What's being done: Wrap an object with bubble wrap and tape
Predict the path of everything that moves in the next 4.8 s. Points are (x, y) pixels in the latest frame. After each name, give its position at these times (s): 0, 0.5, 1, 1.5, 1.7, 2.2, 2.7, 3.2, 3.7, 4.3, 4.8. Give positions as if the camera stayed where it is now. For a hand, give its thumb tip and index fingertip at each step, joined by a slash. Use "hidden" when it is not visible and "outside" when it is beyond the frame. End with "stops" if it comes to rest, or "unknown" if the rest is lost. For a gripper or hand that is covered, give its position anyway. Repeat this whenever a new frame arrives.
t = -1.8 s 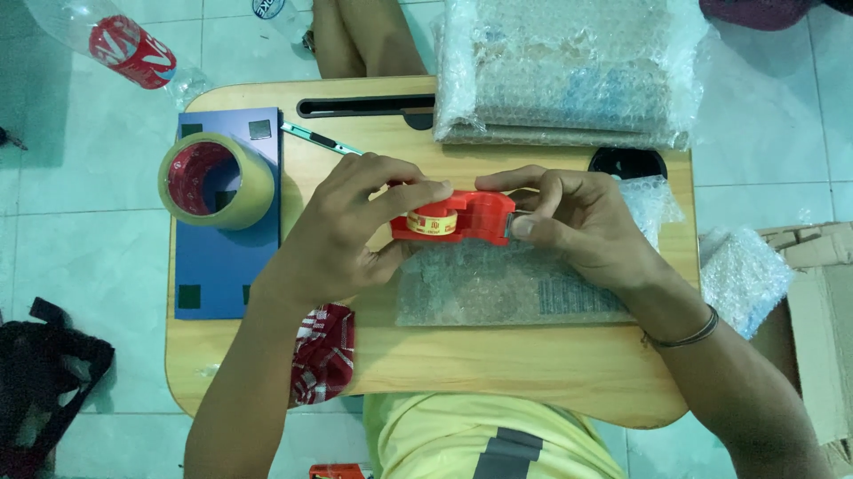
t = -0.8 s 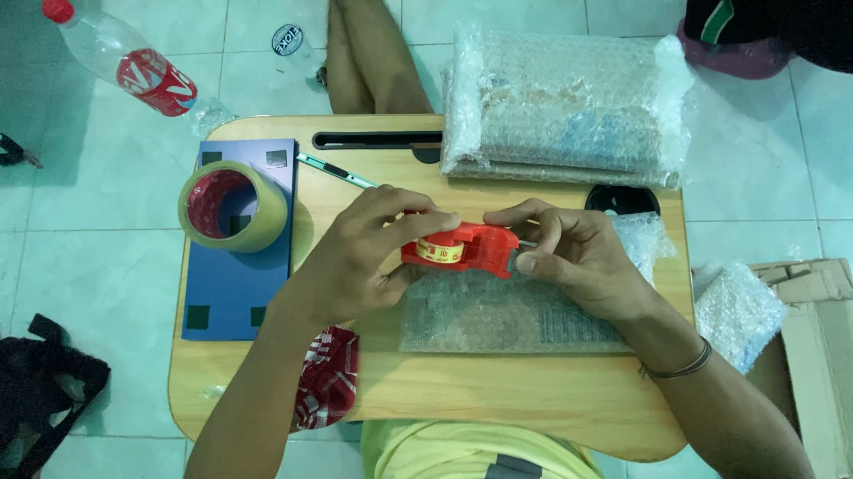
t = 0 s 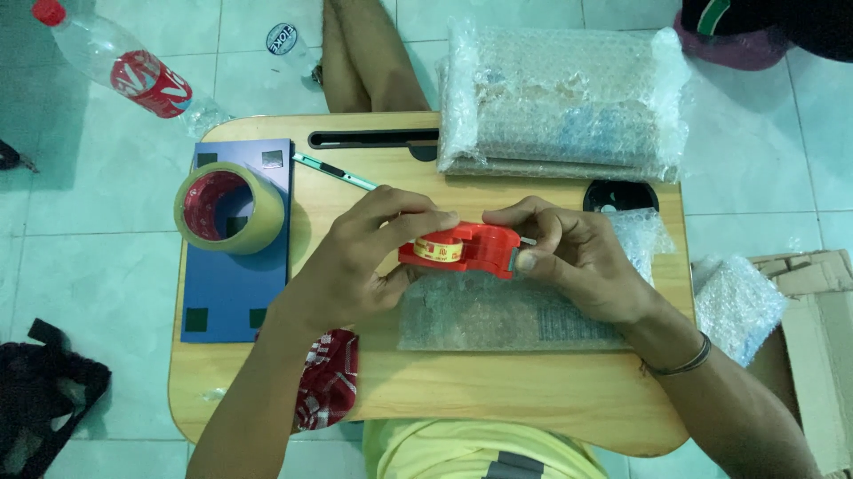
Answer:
red tape dispenser: (461, 249) (464, 255) (407, 220) (360, 243) (358, 244) stops
flat bubble-wrapped package: (520, 301) (520, 301) (520, 301) (520, 301) (520, 301) (520, 301) (520, 301) (556, 282) (548, 276) stops
piece of clear tape: hidden hidden (544, 249) (569, 294) (580, 311) (635, 281) (538, 191) hidden hidden hidden hidden
left hand: (417, 257)/(449, 217) (425, 267)/(453, 224) (393, 239)/(396, 183) (356, 279)/(359, 208) (484, 290)/(517, 263) (622, 294)/(616, 313) (539, 201)/(537, 203) (539, 279)/(542, 277) (546, 302)/(539, 303) (557, 303)/(551, 309) (525, 311)/(540, 298)
right hand: (519, 256)/(545, 269) (527, 261)/(547, 271) (634, 251)/(599, 253) (637, 295)/(569, 297) (643, 288)/(576, 315) (689, 285)/(608, 316) (564, 310)/(565, 233) (549, 310)/(544, 257) (549, 307)/(542, 260) (547, 316)/(540, 262) (545, 319)/(537, 264)

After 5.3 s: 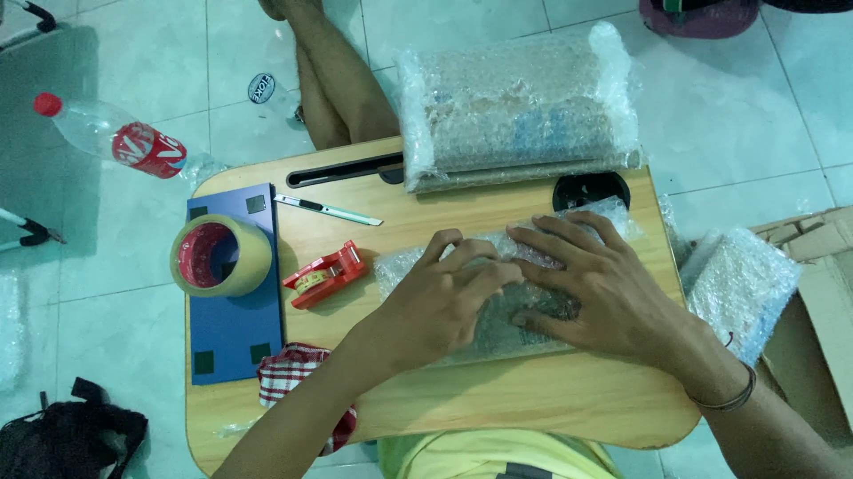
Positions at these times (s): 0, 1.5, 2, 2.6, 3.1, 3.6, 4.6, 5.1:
red tape dispenser: (327, 274) (331, 262) (350, 231) (365, 221) (368, 207) (354, 195) (365, 190) (369, 190)
left hand: (472, 294)/(514, 277) (305, 286)/(281, 277) (345, 255)/(333, 215) (365, 251)/(346, 209) (355, 237)/(342, 185) (328, 222)/(315, 169) stops
right hand: (516, 318)/(501, 263) (467, 155)/(465, 157) (366, 226)/(364, 217) (388, 230)/(401, 212) (398, 216)/(411, 218) (408, 195)/(414, 207) (409, 195)/(415, 204) (410, 196)/(411, 201)

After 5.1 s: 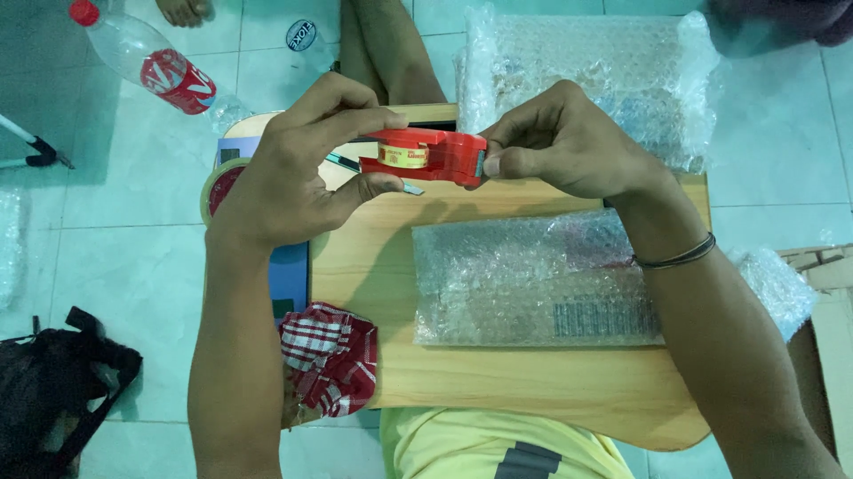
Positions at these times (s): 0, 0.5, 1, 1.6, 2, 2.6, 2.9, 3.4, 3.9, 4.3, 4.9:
red tape dispenser: (425, 156) (422, 155) (422, 151) (393, 147) (388, 192) (365, 211) stops
flat bubble-wrapped package: (536, 282) (536, 282) (536, 282) (536, 282) (536, 282) (536, 282) (536, 282) (558, 284) (572, 282) (547, 268) (549, 267)
piece of clear tape: hidden hidden hidden (495, 151) (544, 188) (591, 246) (647, 259) (643, 205) hidden hidden hidden
left hand: (403, 181)/(401, 117) (402, 181)/(402, 116) (405, 175)/(404, 110) (380, 170)/(378, 113) (382, 208)/(382, 176) (536, 243)/(587, 239) (613, 241)/(635, 267) (632, 211)/(644, 209) (620, 254)/(613, 254) (630, 280)/(641, 259) (617, 278)/(632, 256)
right hand: (482, 165)/(478, 171) (484, 163)/(477, 168) (484, 152)/(472, 157) (519, 124)/(514, 144) (574, 175)/(562, 186) (604, 269)/(581, 261) (654, 278)/(635, 283) (665, 254)/(667, 215) (633, 294)/(640, 240) (636, 285)/(639, 238) (629, 293)/(639, 238)

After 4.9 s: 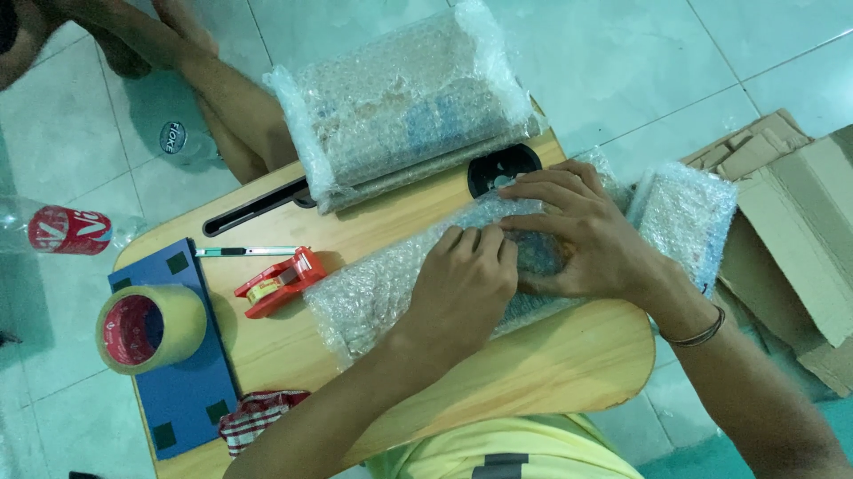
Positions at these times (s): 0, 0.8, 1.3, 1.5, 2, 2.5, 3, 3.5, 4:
flat bubble-wrapped package: (446, 274) (456, 289) (456, 285) (454, 283) (452, 279) (453, 277) (450, 277) (446, 297) (446, 297)
left hand: (495, 266)/(503, 239) (490, 271)/(498, 272) (487, 283)/(499, 286) (499, 310)/(497, 273) (510, 317)/(493, 269) (516, 329)/(489, 283) (517, 337)/(496, 261) (432, 333)/(433, 276) (359, 322)/(353, 273)
right hand: (508, 277)/(493, 224) (510, 280)/(495, 231) (513, 281)/(496, 232) (512, 282)/(496, 232) (513, 284)/(493, 231) (511, 285)/(489, 246) (511, 287)/(488, 248) (518, 294)/(479, 237) (527, 316)/(488, 250)

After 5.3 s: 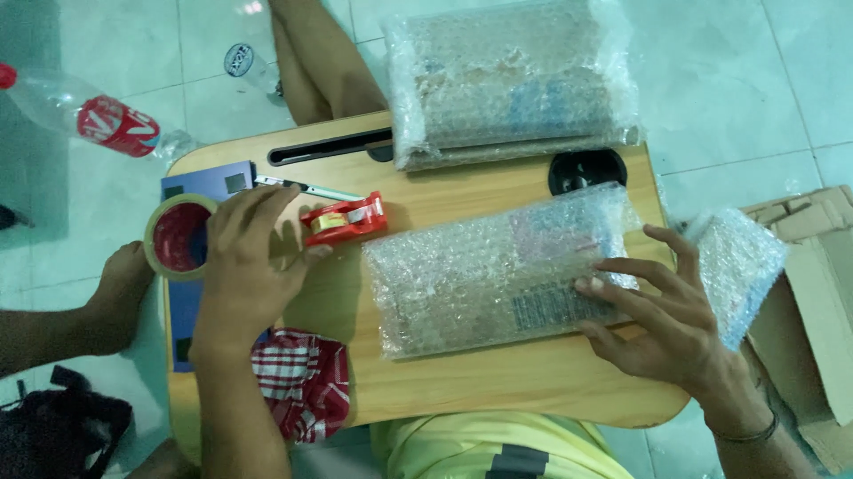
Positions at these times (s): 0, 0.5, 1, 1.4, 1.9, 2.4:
red tape dispenser: (344, 221) (347, 219) (405, 241) (408, 246) (415, 253) (410, 256)
left hand: (321, 246)/(294, 189) (343, 241)/(328, 196) (398, 274)/(380, 231) (386, 268)/(393, 242) (388, 267)/(401, 246) (397, 281)/(388, 239)
right hand: (577, 318)/(591, 286) (565, 292)/(572, 281) (447, 249)/(453, 217) (429, 270)/(430, 234) (437, 275)/(443, 262) (454, 274)/(459, 274)

